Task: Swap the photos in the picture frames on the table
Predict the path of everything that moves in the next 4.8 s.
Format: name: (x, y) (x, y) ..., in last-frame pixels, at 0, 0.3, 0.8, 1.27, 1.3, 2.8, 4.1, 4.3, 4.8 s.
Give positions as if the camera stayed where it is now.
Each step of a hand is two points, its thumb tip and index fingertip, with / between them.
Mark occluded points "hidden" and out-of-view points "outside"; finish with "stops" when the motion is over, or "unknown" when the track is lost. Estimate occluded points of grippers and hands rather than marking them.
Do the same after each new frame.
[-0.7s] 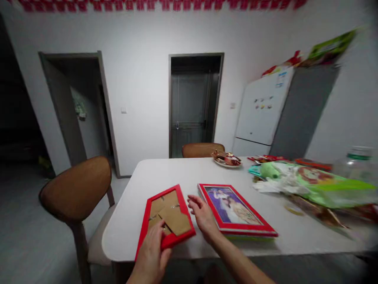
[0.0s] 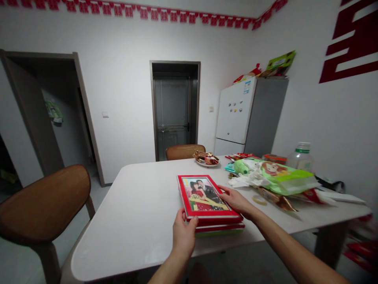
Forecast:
red picture frame: (206, 198) (207, 202) (166, 193) (149, 188) (149, 188) (147, 187) (152, 251) (157, 246) (157, 245)
red picture frame: (216, 227) (213, 226) (163, 210) (146, 204) (146, 204) (147, 191) stops
green picture frame: (219, 234) (219, 232) (169, 216) (149, 209) (149, 209) (143, 211) hidden hidden hidden
photo of couple in red dress and dark suit: (205, 196) (206, 200) (165, 191) (148, 186) (148, 187) (144, 186) hidden hidden hidden
left hand: (196, 215)/(192, 207) (198, 224)/(193, 212) (153, 212)/(153, 202) (135, 199)/(135, 197) (134, 199)/(134, 197) (127, 195)/(137, 212) (169, 280)/(173, 259) (179, 272)/(179, 255) outside/(149, 258)
right hand: (215, 194)/(209, 187) (223, 201)/(218, 196) (179, 196)/(175, 193) unknown

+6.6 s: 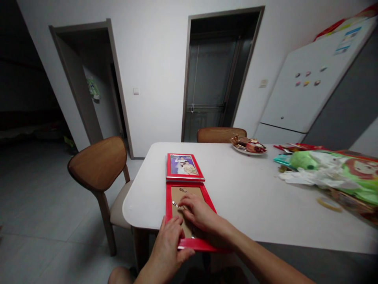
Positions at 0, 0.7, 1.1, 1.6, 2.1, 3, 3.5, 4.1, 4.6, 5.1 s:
red picture frame: (193, 215) (192, 213) (196, 223) (189, 222) (198, 220) (202, 212) (203, 216) stops
brown frame backing board: (189, 213) (190, 212) (183, 201) (155, 198) (148, 209) (142, 207) stops
photo of couple in red dress and dark suit: hidden hidden hidden (195, 219) (195, 219) (176, 202) (174, 213) (175, 211) (153, 189) (206, 217)
left hand: (190, 251)/(187, 238) (189, 250)/(185, 226) (175, 217)/(170, 202) (140, 202)/(136, 196) (135, 206)/(133, 200) (173, 214)/(167, 195) (156, 229)/(153, 217) (167, 243)/(179, 220) (146, 202)/(143, 191) (185, 230)/(178, 208)
right hand: (183, 210)/(178, 209) (195, 218)/(189, 205) (193, 210)/(184, 198) (200, 205)/(196, 193) (218, 213)/(214, 195) (216, 203)/(217, 186) (219, 206)/(216, 196) (201, 209)/(195, 200) (184, 206)/(179, 202) (215, 200)/(208, 189)

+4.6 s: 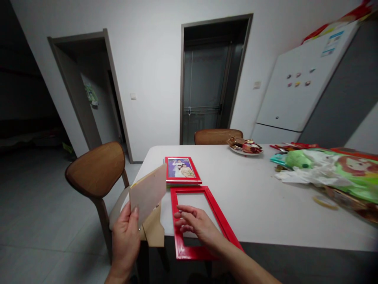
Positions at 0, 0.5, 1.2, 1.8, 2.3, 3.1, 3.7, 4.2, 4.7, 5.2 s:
brown frame backing board: (151, 226) (151, 226) (151, 226) (144, 214) (147, 207) (194, 215) stops
photo of couple in red dress and dark suit: (148, 194) (202, 220) (197, 212) (197, 214) (197, 214) hidden hidden hidden hidden hidden
left hand: (142, 208)/(140, 196) (182, 234)/(175, 212) (189, 257)/(193, 234) (136, 245)/(142, 221) (139, 227)/(139, 217) (186, 242)/(192, 234) (195, 255)/(193, 245) (195, 256)/(192, 243) (194, 256)/(191, 238) (194, 256)/(191, 232)
right hand: (180, 209)/(176, 206) (212, 202)/(205, 192) (203, 197)/(200, 194) (179, 216)/(175, 208) (154, 227)/(154, 208) (211, 232)/(201, 221) (206, 210)/(200, 207) (209, 210)/(204, 210) (204, 228)/(196, 226) (203, 246)/(194, 246)

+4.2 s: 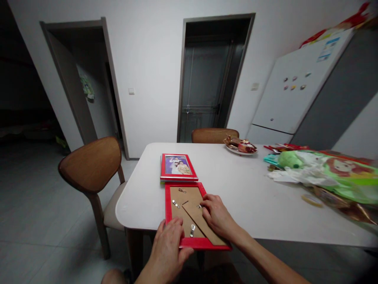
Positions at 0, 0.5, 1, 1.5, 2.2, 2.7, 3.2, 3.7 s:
red picture frame: (191, 214) (191, 213) (190, 213) (190, 214) (189, 215) (190, 218) (211, 205) (250, 202)
brown frame backing board: (191, 212) (188, 210) (189, 210) (189, 213) (188, 214) (189, 217) (211, 202) hidden
left hand: (190, 250)/(187, 238) (189, 250)/(187, 233) (188, 250)/(186, 227) (186, 252)/(184, 223) (186, 255)/(183, 224) (190, 265)/(191, 235) (213, 246)/(211, 232) (237, 220)/(231, 198)
right hand: (204, 207)/(199, 206) (199, 223)/(192, 221) (197, 241)/(189, 240) (176, 205)/(174, 208) (179, 188)/(181, 191) (189, 189)/(188, 191) (214, 211)/(204, 210) (260, 199)/(259, 193)

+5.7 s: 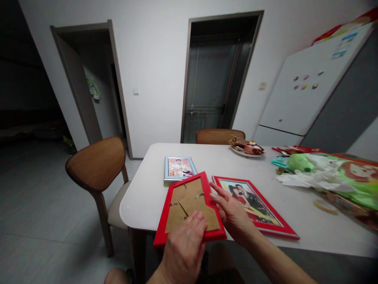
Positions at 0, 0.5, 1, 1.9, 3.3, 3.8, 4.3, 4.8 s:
red picture frame: (189, 208) (189, 216) (189, 215) (189, 215) (189, 215) (189, 217) (191, 217) (193, 216)
brown frame backing board: (188, 206) (191, 214) (189, 214) (188, 212) (184, 213) (185, 208) (157, 204) (143, 208)
left hand: (202, 241)/(210, 221) (208, 252)/(216, 242) (187, 258)/(187, 239) (187, 255)/(186, 226) (185, 258)/(183, 227) (181, 234)/(179, 214) (148, 209)/(147, 201) (132, 213)/(128, 201)
right hand: (212, 192)/(210, 180) (209, 213)/(202, 200) (205, 208)/(201, 205) (191, 233)/(187, 234) (187, 209)/(186, 205) (195, 217)/(191, 205) (197, 206)/(195, 196) (211, 208)/(207, 192)

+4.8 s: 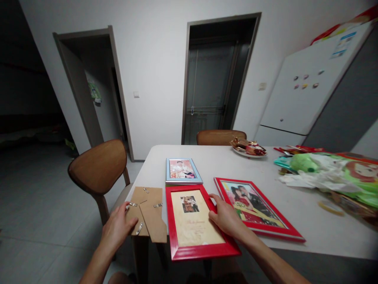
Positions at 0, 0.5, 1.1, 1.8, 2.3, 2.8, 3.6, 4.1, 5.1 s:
brown frame backing board: (146, 211) (143, 211) (143, 211) (143, 211) (143, 211) (143, 211) (143, 211) (145, 212) (198, 216)
purple wedding photo: (195, 217) (193, 211) (169, 214) (172, 215) (172, 192) (204, 211) (201, 216) (202, 217) hidden
left hand: (134, 216)/(131, 204) (221, 256)/(216, 221) (151, 224)/(148, 207) (159, 236)/(162, 219) (162, 219)/(168, 200) (181, 220)/(173, 202) (196, 248)/(197, 233) (133, 236)/(134, 216) (187, 241)/(192, 230)
right hand: (214, 211)/(210, 194) (210, 205)/(212, 190) (219, 210)/(216, 197) (209, 210)/(205, 198) (181, 194)/(183, 177) (212, 203)/(204, 190) (209, 203)/(210, 203) (160, 230)/(160, 216) (217, 236)/(210, 222)

